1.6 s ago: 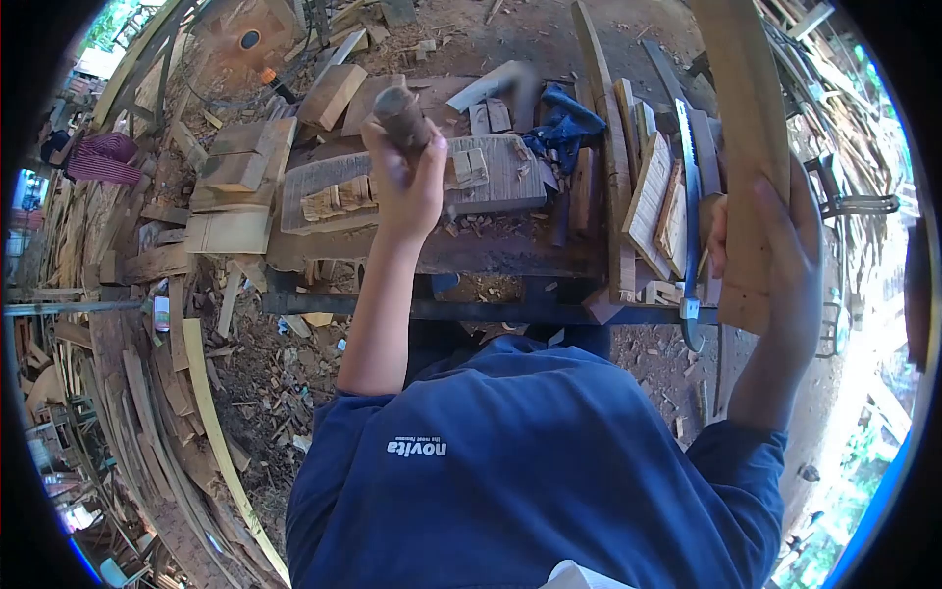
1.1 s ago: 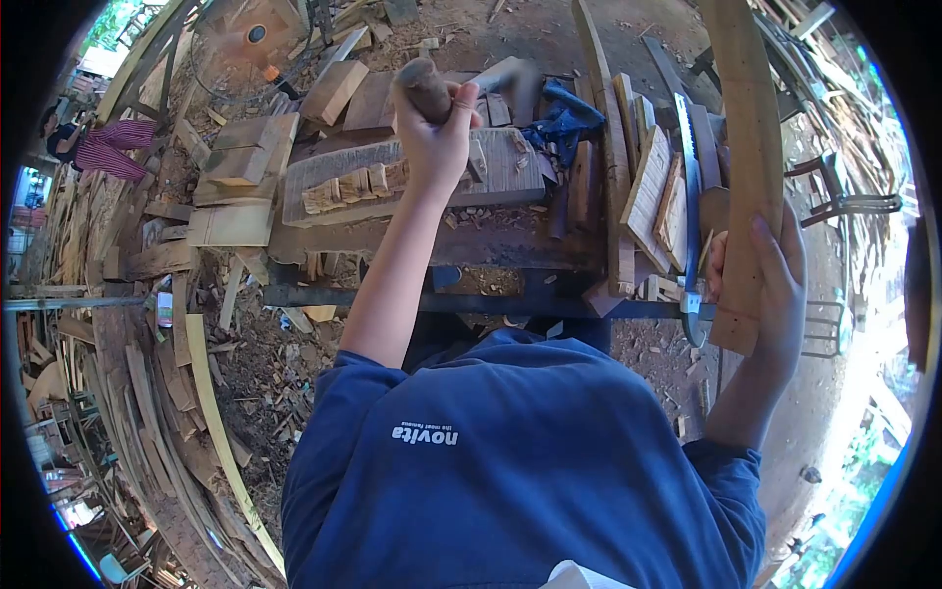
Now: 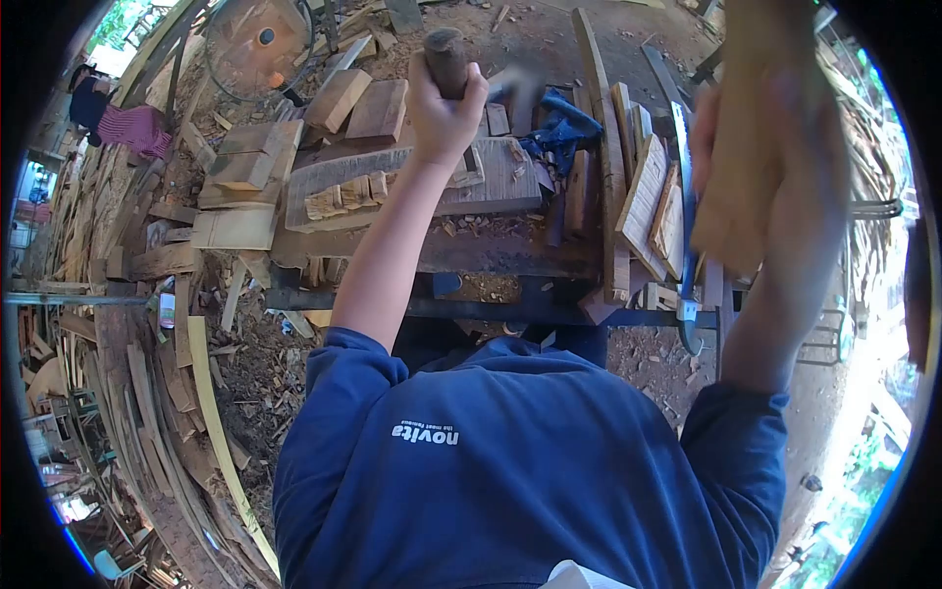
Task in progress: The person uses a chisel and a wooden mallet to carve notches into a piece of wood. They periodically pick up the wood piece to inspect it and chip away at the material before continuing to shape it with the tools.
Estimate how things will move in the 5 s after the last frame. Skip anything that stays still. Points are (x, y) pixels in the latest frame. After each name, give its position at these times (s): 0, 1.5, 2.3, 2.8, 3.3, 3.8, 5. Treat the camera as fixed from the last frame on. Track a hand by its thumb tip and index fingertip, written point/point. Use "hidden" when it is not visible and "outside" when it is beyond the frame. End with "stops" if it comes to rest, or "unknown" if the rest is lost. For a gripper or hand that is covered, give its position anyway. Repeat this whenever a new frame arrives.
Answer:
wooden-handled chisel: (453, 91) (452, 85) (455, 80) (458, 78) (457, 73) (448, 73) (397, 138)
curved wooden plank mallet: (758, 59) (511, 1) outside (510, 16) (486, 7) outside (535, 151)
left hand: (474, 68)/(451, 64) (475, 68)/(449, 65) (476, 61)/(450, 59) (478, 62)/(451, 57) (475, 58)/(447, 55) (469, 58)/(443, 57) (364, 116)/(370, 125)
right hand: (756, 54)/(730, 31) (535, 36)/(559, 12) (557, 7)/outside (532, 33)/(540, 13) (511, 21)/outside (491, 4)/outside (560, 219)/(576, 200)

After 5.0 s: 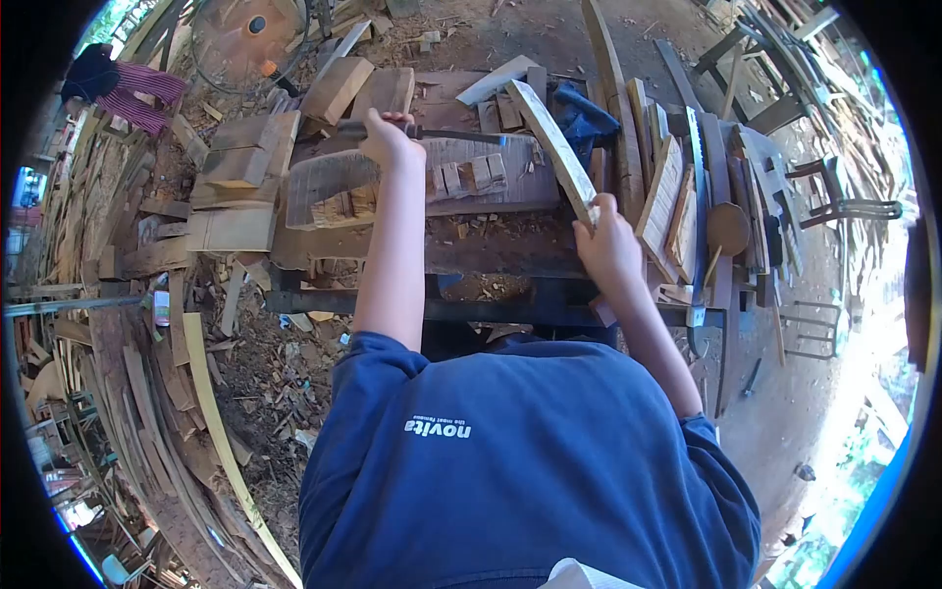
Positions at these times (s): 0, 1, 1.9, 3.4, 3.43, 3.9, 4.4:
wooden-handled chisel: (406, 133) (412, 149) (447, 128) (477, 60) (479, 63) (487, 71) (481, 72)
curved wooden plank mallet: (558, 153) (573, 163) (573, 163) (566, 150) (568, 148) (775, 3) (802, 62)
left hand: (370, 109)/(376, 118) (364, 133)/(363, 138) (456, 86)/(430, 84) (495, 34)/(457, 33) (497, 34)/(460, 34) (501, 43)/(469, 38) (495, 44)/(463, 48)
right hand: (582, 225)/(599, 206) (525, 211)/(506, 182) (566, 235)/(564, 225) (591, 226)/(603, 204) (591, 220)/(601, 203) unknown

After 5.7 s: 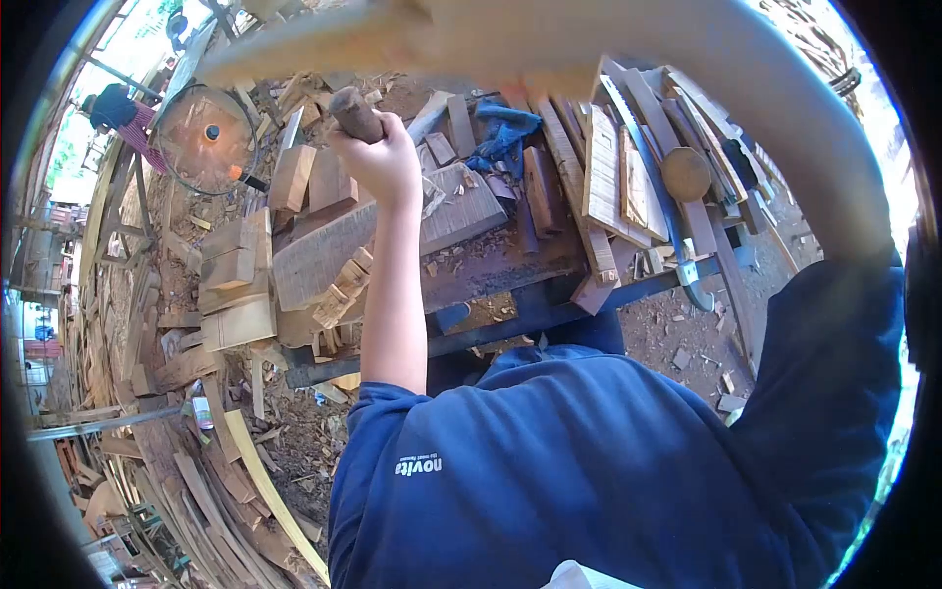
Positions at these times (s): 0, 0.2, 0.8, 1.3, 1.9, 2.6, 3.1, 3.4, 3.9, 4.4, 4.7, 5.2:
wooden-handled chisel: (377, 135) (374, 136) (376, 140) (378, 172) (368, 156) (389, 123) (399, 124) (396, 128) (394, 143) (385, 141) (391, 143) (393, 138)
curved wooden plank mallet: (397, 41) (419, 46) (484, 66) (536, 87) (590, 174) (560, 169) (481, 8) outside (538, 27) (581, 30) (578, 31) (538, 26)
left hand: (379, 112)/(353, 122) (380, 111)/(352, 122) (382, 113)/(361, 126) (392, 153)/(384, 164) (372, 119)/(372, 131) (403, 94)/(401, 105) (410, 96)/(402, 103) (409, 102)/(404, 110) (404, 119)/(401, 129) (394, 109)/(393, 120) (401, 112)/(399, 122) (404, 108)/(396, 119)
right hand: (394, 54)/(410, 46) outside (410, 59)/(424, 38) (554, 92)/(543, 65) (618, 275)/(616, 273) (589, 273)/(591, 277) (487, 31)/(505, 33) outside (561, 79)/(576, 80) (597, 84)/(615, 91) (599, 101)/(612, 105) (542, 32)/(567, 38)

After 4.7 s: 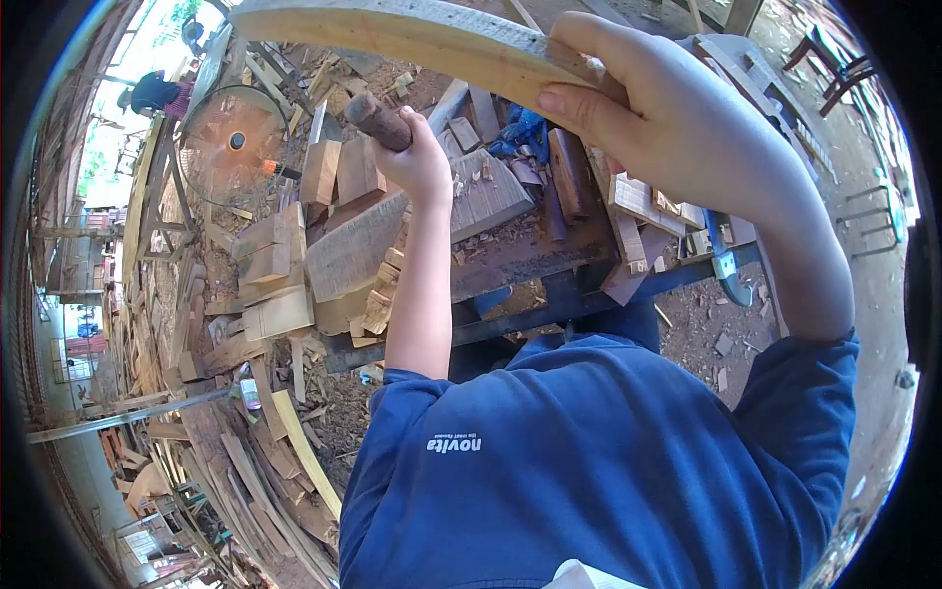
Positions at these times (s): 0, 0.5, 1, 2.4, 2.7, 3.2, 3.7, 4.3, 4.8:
wooden-handled chisel: (400, 141) (402, 136) (411, 133) (341, 217) (372, 302) (411, 299) (377, 373) (414, 372) (426, 381)
curved wooden plank mallet: (456, 47) (469, 28) (407, 40) (504, 78) (519, 155) (522, 172) (537, 206) stops
notched wood piece: (399, 253) (399, 253) (399, 253) (388, 257) (390, 254) (390, 266) (385, 341) (420, 354) (456, 371)
left hand: (406, 109)/(407, 119) (408, 105)/(403, 116) (419, 106)/(405, 109) (322, 183)/(327, 203) (370, 260)/(373, 270) (407, 267)/(407, 272) (372, 394)/(405, 356) (410, 388)/(439, 352) (437, 396)/(462, 358)
right hand: (564, 103)/(592, 101) (472, 35)/(515, 30) (457, 68)/(459, 43) (544, 147)/(550, 100) (570, 237)/(585, 225) (562, 261)/(568, 228) (449, 229)/(444, 201) (466, 281)/(470, 296) (484, 322)/(481, 298)

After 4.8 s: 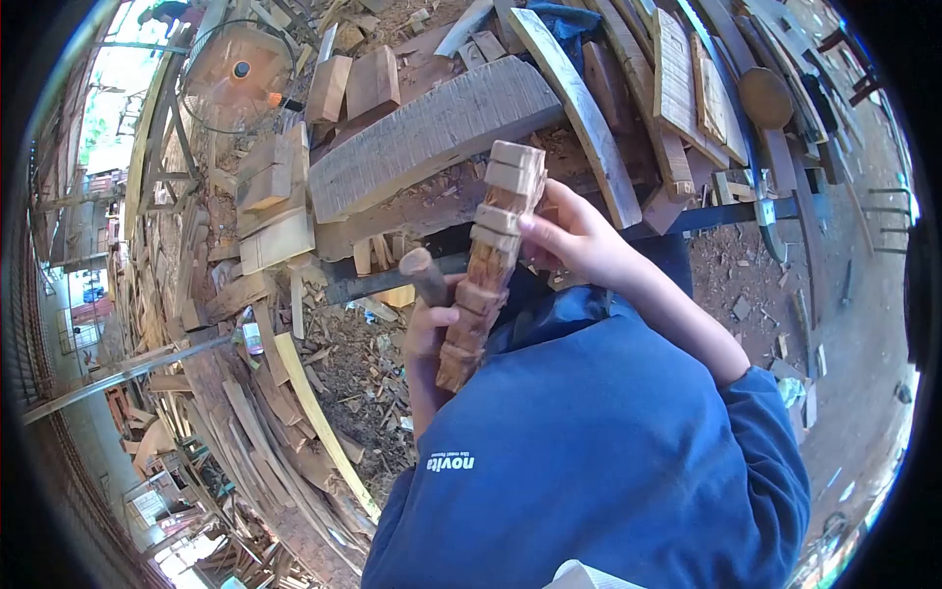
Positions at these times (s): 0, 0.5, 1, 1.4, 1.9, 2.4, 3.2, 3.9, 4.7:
wooden-handled chisel: (439, 300) (357, 300) (370, 268) (369, 262) (354, 159) (444, 46) (427, 35) (449, 34) (436, 33)
curved wooden plank mallet: (581, 112) (581, 112) (581, 112) (581, 112) (581, 112) (581, 112) (575, 82) outside hidden
notched wood piece: (489, 262) (442, 176) (428, 139) (412, 129) (392, 134) stops
left hand: (452, 317)/(483, 276) (378, 278)/(369, 281) (411, 247)/(393, 257) (418, 240)/(397, 250) (380, 127)/(375, 142) (472, 22)/(463, 38) (453, 15)/(445, 30) (475, 17)/(468, 28) (466, 16)/(459, 32)
right hand: (519, 218)/(511, 198) (463, 137)/(472, 143) (447, 133)/(466, 130) (437, 125)/(464, 121) (511, 125)/(521, 129) (623, 166)/(630, 163) (611, 172)/(622, 145) (607, 34)/(611, 31) unknown

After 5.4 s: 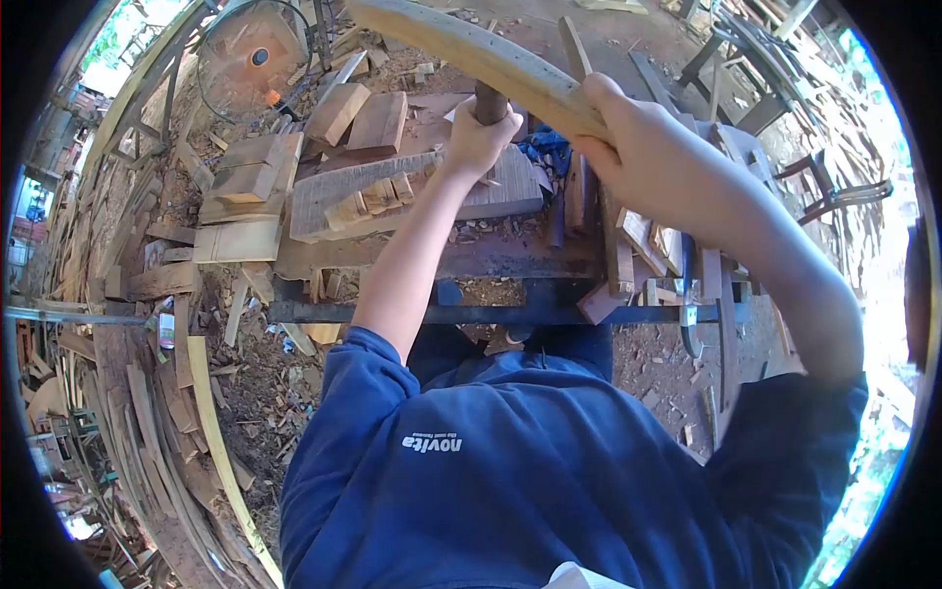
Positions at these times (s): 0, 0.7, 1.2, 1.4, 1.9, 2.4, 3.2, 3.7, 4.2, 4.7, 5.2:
wooden-handled chisel: (489, 118) (442, 142) (462, 185) (428, 126) (467, 108) (479, 102) (470, 104) (450, 101) (452, 111) (437, 113) (439, 112)
curved wooden plank mallet: (508, 69) (664, 102) (662, 212) (661, 204) (644, 219) (806, 117) (569, 33) (650, 48) (582, 54) (570, 44) (555, 47)
left hand: (518, 113)/(507, 121) (469, 156)/(466, 144) (476, 189)/(470, 176) (453, 122)/(451, 119) (484, 104)/(482, 101) (500, 105)/(494, 105) (492, 103)/(488, 103) (473, 100)/(467, 95) (471, 109)/(467, 111) (458, 109)/(457, 111) (460, 106)/(456, 111)
right hand: (582, 101)/(596, 67) (670, 209)/(668, 195) (654, 285)/(652, 284) (654, 287)/(652, 284) (640, 296)/(641, 293) (780, 173)/(774, 146) (617, 102)/(628, 87) (690, 108)/(695, 84) (666, 138)/(670, 87) (645, 118)/(648, 60) (632, 128)/(636, 83)

